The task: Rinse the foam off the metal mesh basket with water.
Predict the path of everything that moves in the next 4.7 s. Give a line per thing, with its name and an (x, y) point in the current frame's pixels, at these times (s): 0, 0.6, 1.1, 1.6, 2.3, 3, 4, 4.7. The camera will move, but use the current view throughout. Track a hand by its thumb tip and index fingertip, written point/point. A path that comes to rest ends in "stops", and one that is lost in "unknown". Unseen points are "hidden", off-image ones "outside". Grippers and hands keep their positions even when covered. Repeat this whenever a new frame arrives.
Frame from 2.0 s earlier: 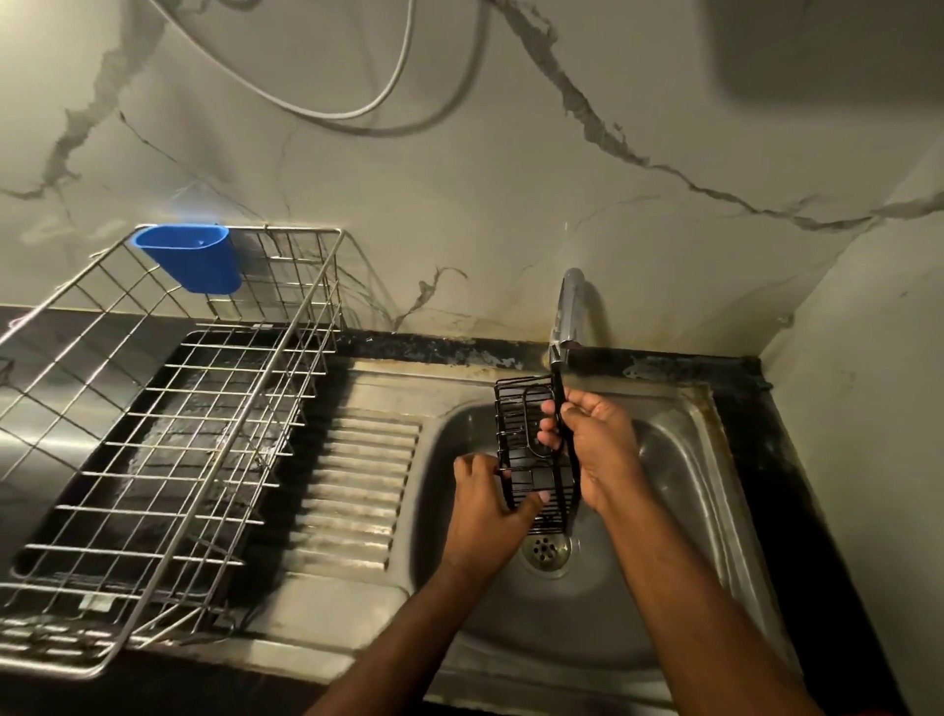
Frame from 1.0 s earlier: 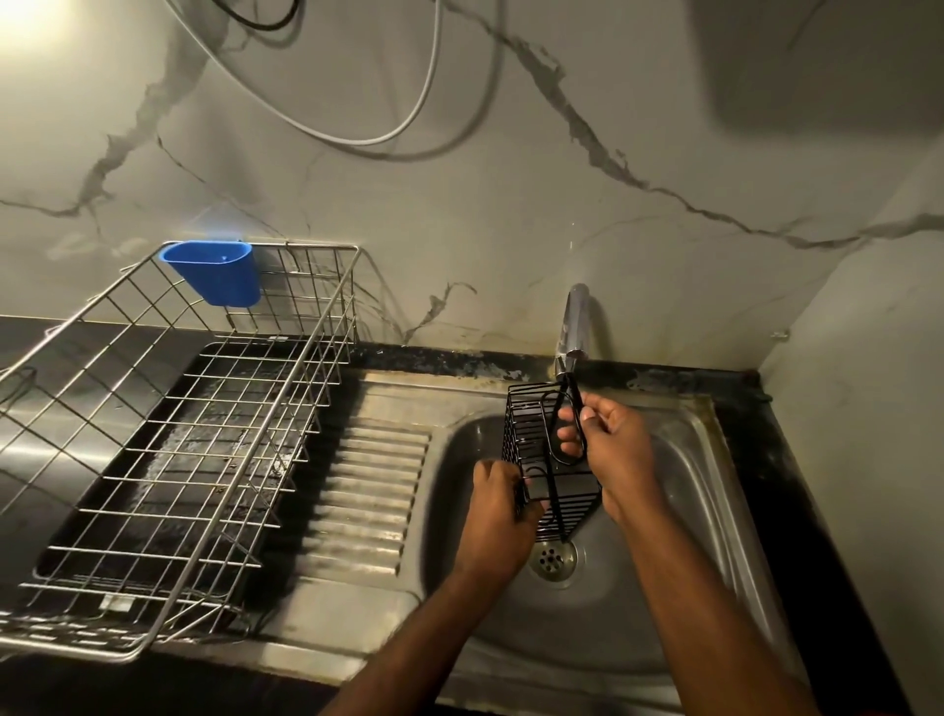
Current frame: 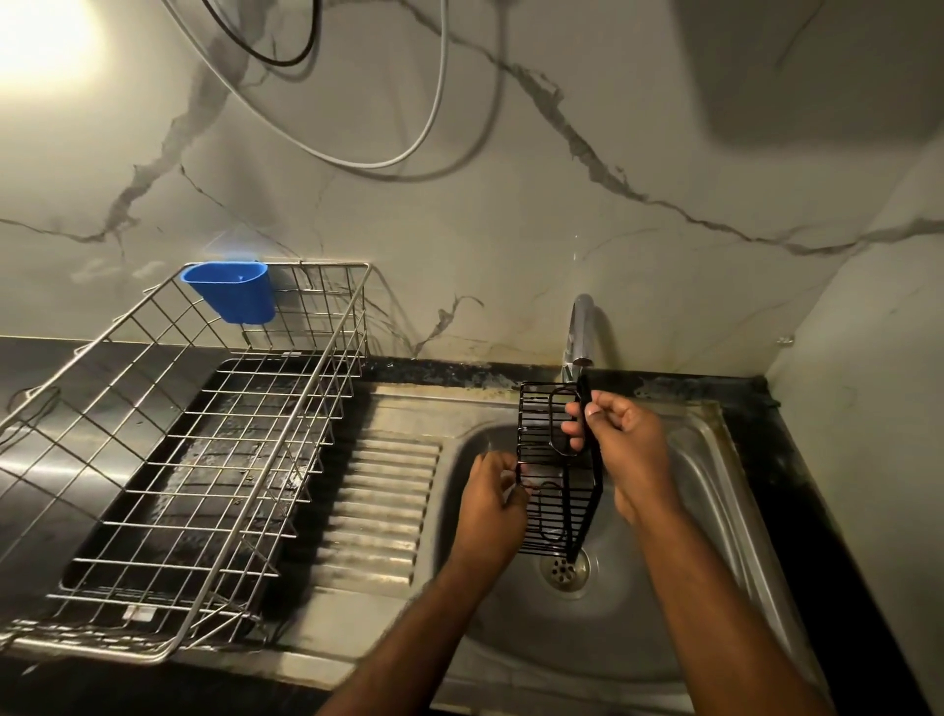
black wire mesh basket: (559, 469) (582, 460) (597, 468) (599, 488) (593, 506) (595, 496) (592, 489) (588, 486)
left hand: (526, 486)/(526, 472) (589, 477)/(556, 428) (595, 479)/(589, 410) (586, 434)/(549, 390) (528, 387)/(545, 426) (539, 412)/(543, 422) (538, 408)/(542, 417) (533, 412)/(537, 409)
right hand: (591, 408)/(591, 390) (608, 409)/(616, 390) (640, 398)/(634, 397) (629, 419)/(627, 412) (625, 440)/(628, 425) (636, 448)/(630, 445) (637, 451)/(646, 417) (632, 452)/(643, 413)

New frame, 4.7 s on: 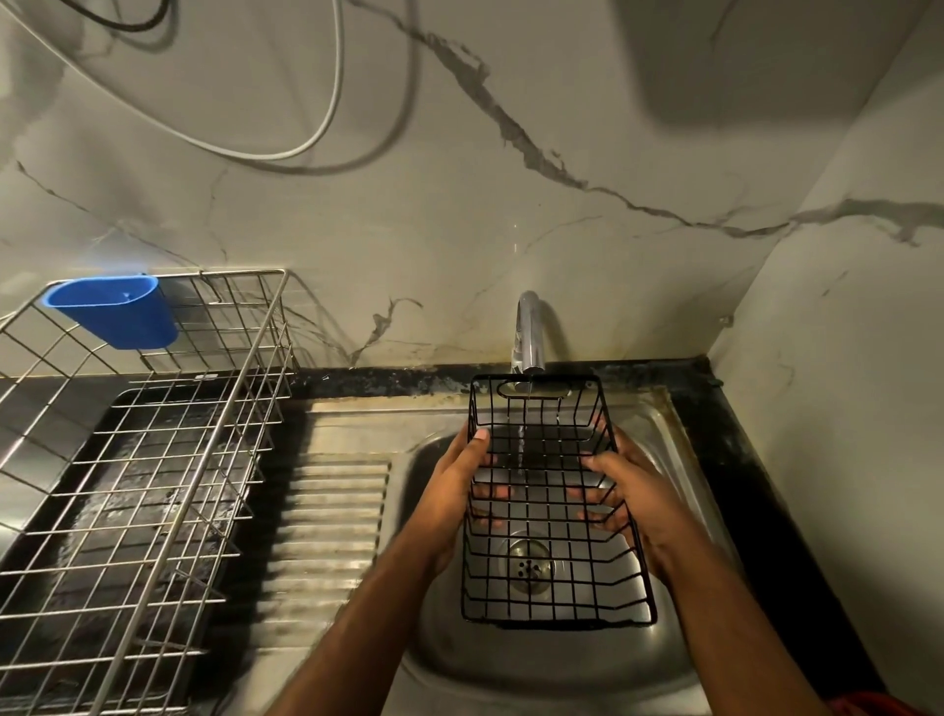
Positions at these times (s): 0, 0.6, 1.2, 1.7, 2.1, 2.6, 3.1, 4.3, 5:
black wire mesh basket: (549, 503) (534, 508) (529, 511) (514, 508) (505, 508) (509, 509) (498, 509) (533, 477) (514, 498)
left hand: (484, 431)/(488, 422) (465, 439)/(476, 428) (462, 439)/(466, 428) (444, 439)/(454, 425) (434, 442)/(447, 435) (440, 444)/(448, 428) (435, 445)/(416, 416) (397, 447)/(430, 456) (498, 486)/(466, 467)
right hand: (591, 461)/(598, 417) (576, 464)/(581, 417) (569, 466)/(578, 415) (556, 463)/(563, 413) (546, 457)/(552, 410) (551, 455)/(559, 410) (540, 466)/(540, 414) (536, 440)/(487, 415) (519, 453)/(544, 420)

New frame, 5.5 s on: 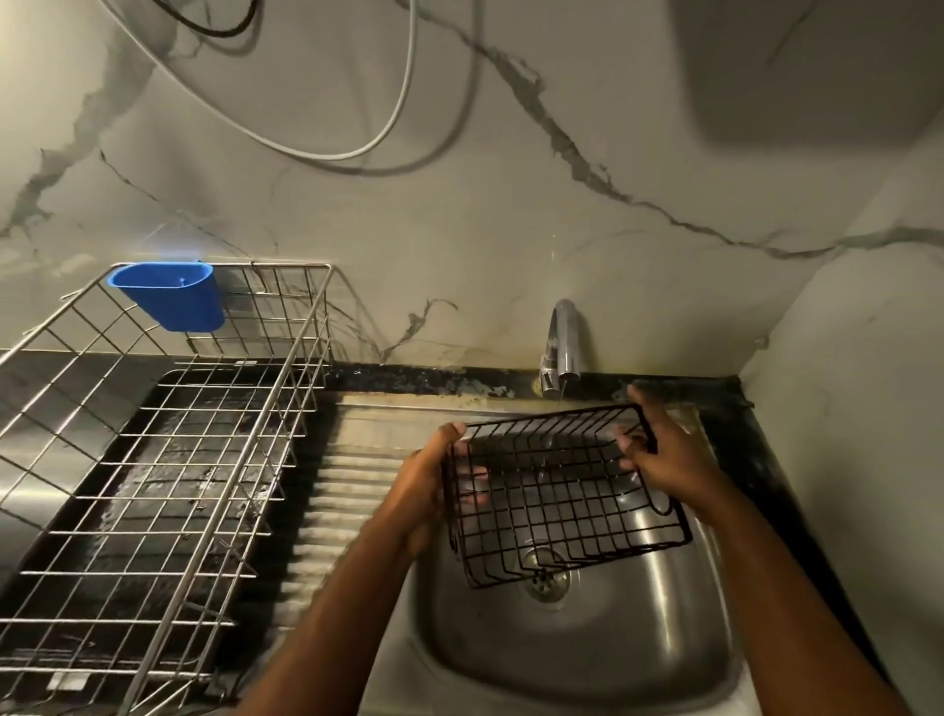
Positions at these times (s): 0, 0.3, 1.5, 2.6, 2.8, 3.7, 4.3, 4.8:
black wire mesh basket: (561, 496) (562, 481) (640, 494) (649, 490) (651, 490) (626, 482) (632, 480) (634, 479)
left hand: (461, 430)/(484, 457) (452, 402)/(484, 447) (531, 452)/(546, 429) (539, 440)/(559, 414) (538, 440)/(560, 415) (509, 438)/(517, 407) (518, 436)/(524, 406) (518, 434)/(520, 405)
right hand: (613, 436)/(628, 388) (649, 417)/(627, 415) (723, 480)/(712, 465) (733, 477)/(726, 459) (733, 478)/(725, 458) (709, 464)/(708, 435) (717, 466)/(712, 440) (719, 465)/(716, 438)

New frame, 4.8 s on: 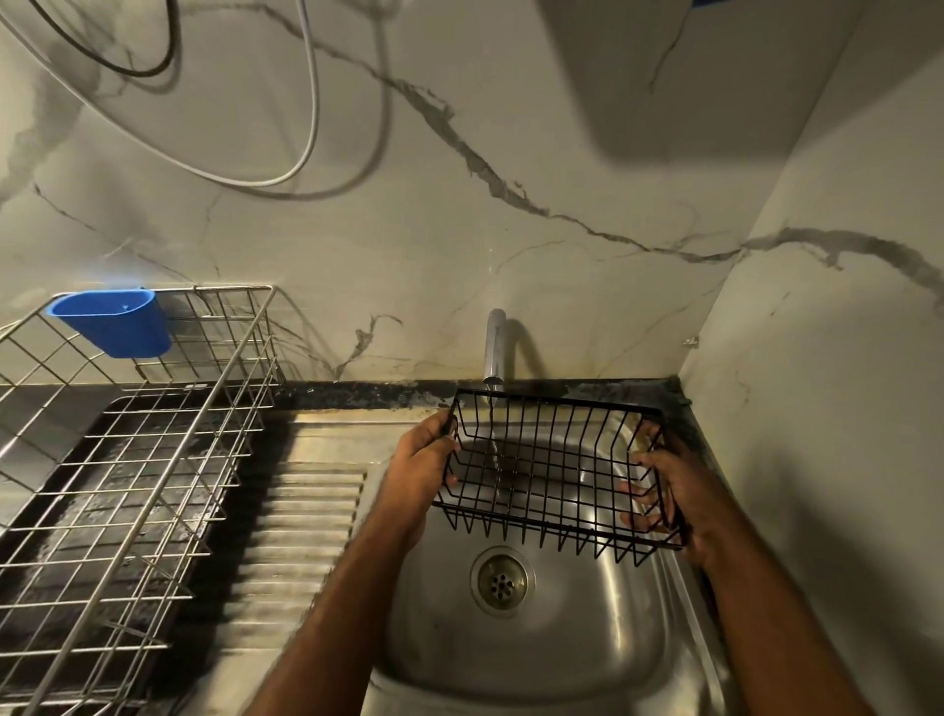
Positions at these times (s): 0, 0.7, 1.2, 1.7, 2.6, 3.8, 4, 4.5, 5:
black wire mesh basket: (559, 475) (555, 472) (544, 473) (546, 470) (537, 468) (528, 463) (527, 464) (525, 462) (509, 459)
left hand: (448, 439)/(451, 410) (445, 434)/(452, 404) (430, 434)/(442, 403) (433, 429)/(437, 399) (425, 431)/(435, 402) (417, 426)/(418, 395) (417, 427)/(417, 395) (413, 427)/(419, 394) (398, 425)/(405, 394)
right hand: (639, 457)/(634, 432) (637, 457)/(632, 433) (621, 452)/(619, 421) (625, 450)/(623, 419) (618, 446)/(618, 416) (623, 415)/(607, 416) (623, 415)/(607, 416) (622, 413)/(605, 415) (606, 408)/(588, 412)

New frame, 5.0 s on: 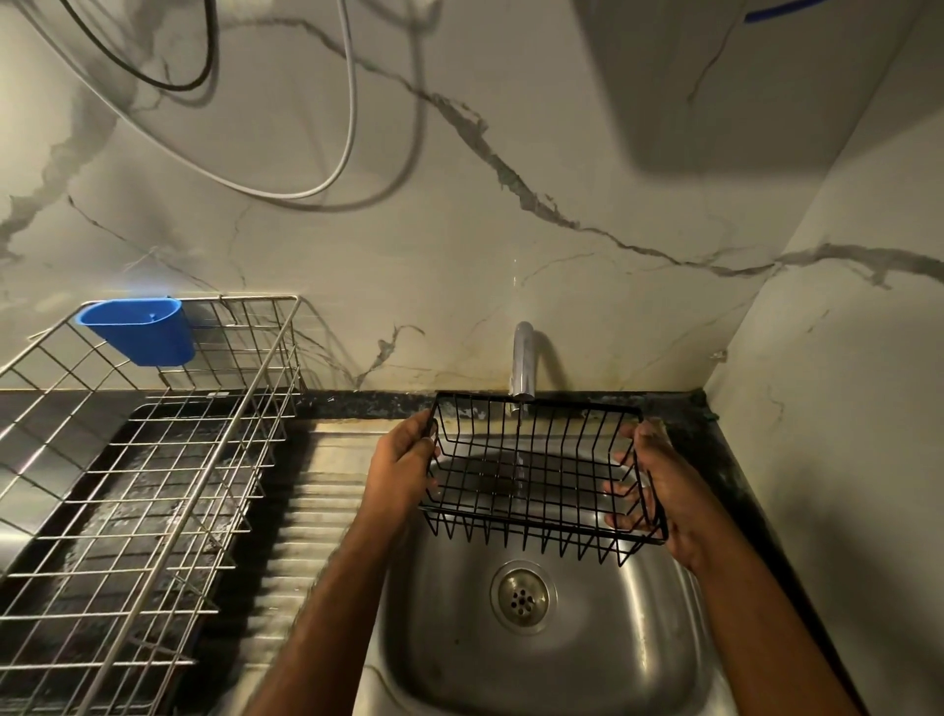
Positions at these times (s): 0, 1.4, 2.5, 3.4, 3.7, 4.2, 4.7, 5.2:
black wire mesh basket: (540, 478) (543, 478) (525, 474) (525, 477) (523, 478) (513, 476) stops
left hand: (428, 441)/(434, 409) (429, 443)/(438, 410) (415, 443)/(426, 414) (412, 450)/(421, 423) (411, 450)/(417, 424) (400, 452)/(410, 425) (395, 453)/(404, 424) (393, 453)/(401, 424)
right hand: (641, 427)/(620, 430) (647, 426)/(625, 429) (625, 422)/(605, 423) (627, 425)/(607, 427) (625, 425)/(605, 428) (613, 421)/(595, 421) stops

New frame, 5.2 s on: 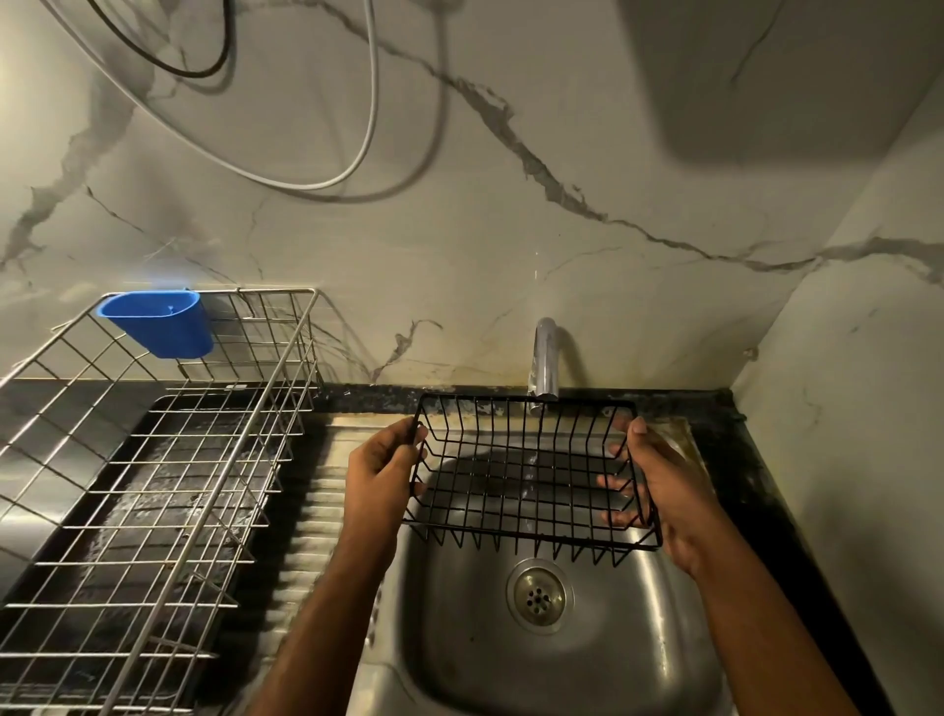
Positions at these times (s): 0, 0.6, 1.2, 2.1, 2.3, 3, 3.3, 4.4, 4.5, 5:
black wire mesh basket: (528, 478) (519, 477) (512, 476) (513, 471) (513, 472) (509, 474) (501, 473) (492, 472) stops
left hand: (412, 452)/(421, 422) (405, 455)/(414, 422) (396, 454)/(405, 421) (397, 449)/(406, 416) (398, 450)/(406, 418) (393, 454)/(402, 421) (387, 454)/(393, 422) (377, 454)/(384, 422) stops
right hand: (635, 424)/(615, 423) (624, 419)/(608, 416) (616, 416)/(599, 413) (616, 411)/(598, 409) (618, 412)/(601, 410) (613, 415)/(596, 411) (604, 415)/(589, 410) stops

